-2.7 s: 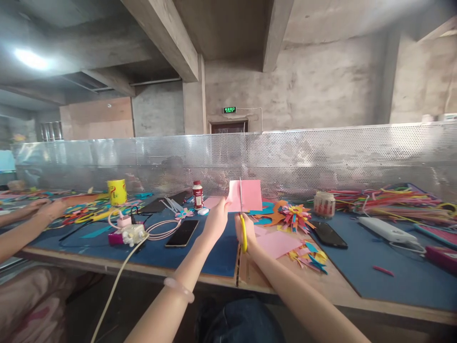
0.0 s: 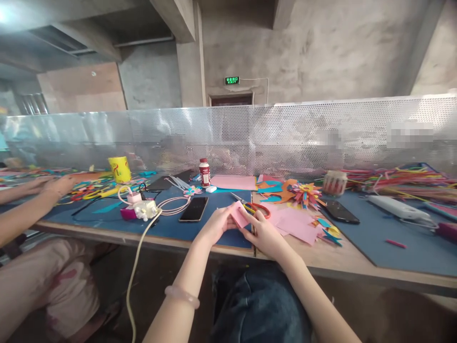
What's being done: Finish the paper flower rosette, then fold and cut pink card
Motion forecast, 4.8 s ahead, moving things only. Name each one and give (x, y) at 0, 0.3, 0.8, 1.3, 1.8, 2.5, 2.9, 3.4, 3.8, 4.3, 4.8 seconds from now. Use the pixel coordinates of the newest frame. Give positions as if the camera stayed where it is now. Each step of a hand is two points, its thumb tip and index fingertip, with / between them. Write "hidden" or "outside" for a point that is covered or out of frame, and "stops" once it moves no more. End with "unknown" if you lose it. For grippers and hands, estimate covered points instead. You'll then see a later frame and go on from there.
pink card: (239, 214) (241, 216) (244, 218) (246, 217) stops
left hand: (234, 202)/(244, 209) (241, 212)/(246, 211) (244, 215)/(248, 215) (244, 216)/(248, 214) (244, 216)/(248, 216) (245, 216)/(249, 215) (244, 216)/(249, 213) (246, 218)/(250, 216) (247, 220)/(252, 217) stops
right hand: (244, 230)/(240, 209) (248, 220)/(248, 211) (250, 221)/(252, 227) (252, 219)/(254, 225) (252, 219)/(254, 224) (251, 220)/(253, 224) (250, 224)/(252, 223) (250, 224)/(252, 224) (250, 224)/(254, 225) (250, 219)/(250, 222) (249, 218)/(249, 219)

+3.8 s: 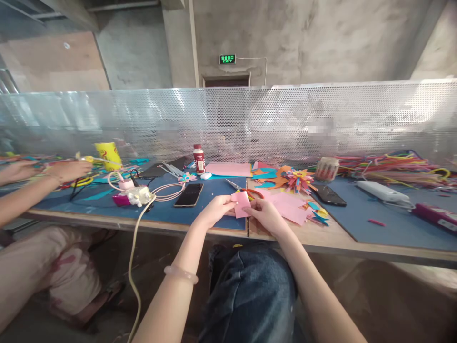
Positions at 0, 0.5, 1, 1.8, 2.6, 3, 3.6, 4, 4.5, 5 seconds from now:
left hand: (241, 204)/(245, 202) (241, 204)/(246, 201) (242, 206)/(246, 203) (241, 207)/(243, 207) (241, 205)/(245, 206) (241, 206)/(245, 206) (241, 206)/(244, 207) (242, 209)/(246, 211) (243, 212)/(245, 215) (243, 212)/(242, 217)
right hand: (244, 208)/(248, 209) (243, 203)/(244, 206) (243, 202)/(243, 204) (242, 209)/(244, 210) (242, 210)/(244, 208) (241, 210)/(244, 209) (241, 209)/(247, 215) (242, 208)/(247, 211) (246, 205)/(249, 206) (249, 200)/(251, 205)

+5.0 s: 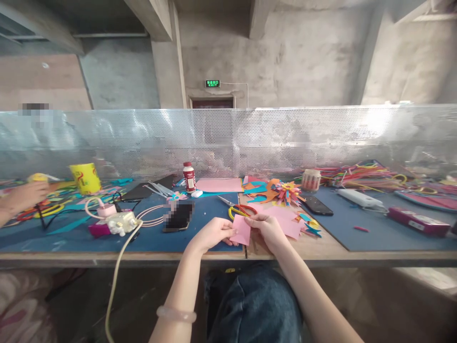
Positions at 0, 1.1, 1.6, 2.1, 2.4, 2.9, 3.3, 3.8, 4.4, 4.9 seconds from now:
pink card: (241, 230) (234, 215) (233, 222) (240, 217) (239, 215) (239, 215) (240, 214) (240, 216) (231, 218) (229, 217)
left hand: (240, 232)/(239, 236) (234, 218)/(235, 223) (236, 221)/(232, 226) (233, 219)/(232, 222) (231, 219)/(230, 219) (230, 219)/(231, 214) (231, 219)/(232, 216) (232, 221)/(234, 215) (227, 213)/(234, 213) (228, 216)/(231, 216)
right hand: (245, 218)/(247, 223) (238, 225)/(233, 220) (235, 232)/(234, 222) (250, 221)/(246, 216) (251, 220)/(251, 217) (252, 218)/(252, 217) (252, 219)/(252, 217) (253, 214)/(249, 206) (233, 237)/(231, 212) (240, 217)/(238, 207)

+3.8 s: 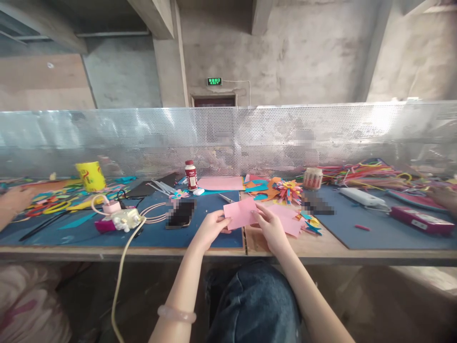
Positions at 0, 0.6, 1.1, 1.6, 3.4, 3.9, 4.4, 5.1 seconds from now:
scissors with yellow and red handles: (228, 199) (228, 199) (228, 199) (238, 206) (249, 187) (250, 208) (265, 212) (257, 216)
pink card: (241, 213) (232, 216) (229, 214) (227, 211) (258, 212) (215, 190) (230, 194) (230, 189)
left hand: (233, 218)/(235, 212) (228, 211)/(234, 211) (229, 214)/(232, 213) (228, 212)/(227, 213) (251, 210)/(251, 218) (221, 188)/(217, 189) (227, 193)/(226, 200) (220, 184)/(221, 180)
right hand: (253, 212)/(250, 203) (233, 234)/(231, 209) (241, 215)/(239, 204) (235, 208)/(240, 208) (242, 207)/(240, 213) (245, 224)/(240, 214) (250, 229)/(243, 208) (244, 229)/(243, 215)

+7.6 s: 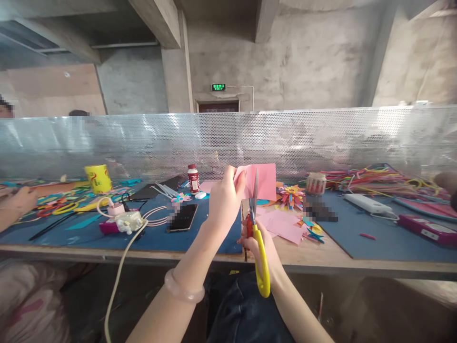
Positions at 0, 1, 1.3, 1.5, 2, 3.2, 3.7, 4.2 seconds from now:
pink card: (257, 181) (258, 181) (260, 183) (261, 182) (259, 182) (257, 182) (255, 183) (233, 186)
left hand: (244, 176)/(240, 181) (244, 176)/(240, 183) (245, 175)/(241, 182) (246, 175)/(242, 181) (247, 176)/(242, 180) (245, 176)/(240, 182) (244, 177)/(240, 183) (232, 178)/(230, 184)
right hand: (245, 239)/(244, 227) (245, 241)/(244, 229) (244, 240)/(244, 230) (244, 240)/(245, 233) (244, 239)/(244, 236) (243, 236)/(248, 246) (244, 234)/(248, 246) (240, 223)/(244, 238)

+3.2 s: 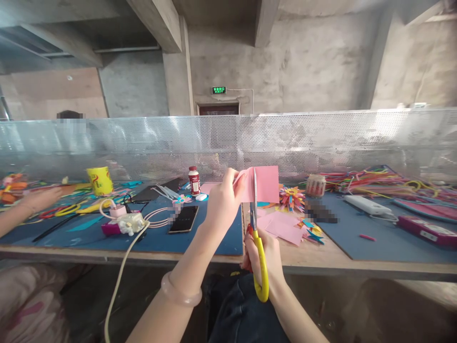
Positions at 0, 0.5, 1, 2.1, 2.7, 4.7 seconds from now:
scissors with yellow and red handles: (255, 229) (255, 229) (248, 222) (223, 218) (222, 224) (222, 224)
pink card: (257, 184) (255, 185) (234, 188) (212, 203) (216, 206) (221, 205)
left hand: (245, 178)/(241, 184) (245, 179)/(241, 185) (233, 180)/(231, 186) (208, 201)/(210, 203) (209, 201)/(213, 203) (219, 204)/(222, 205)
right hand: (244, 237)/(249, 247) (244, 235)/(249, 247) (241, 224)/(244, 239) (222, 212)/(221, 211) (220, 198)/(218, 200) (216, 216)/(225, 216)

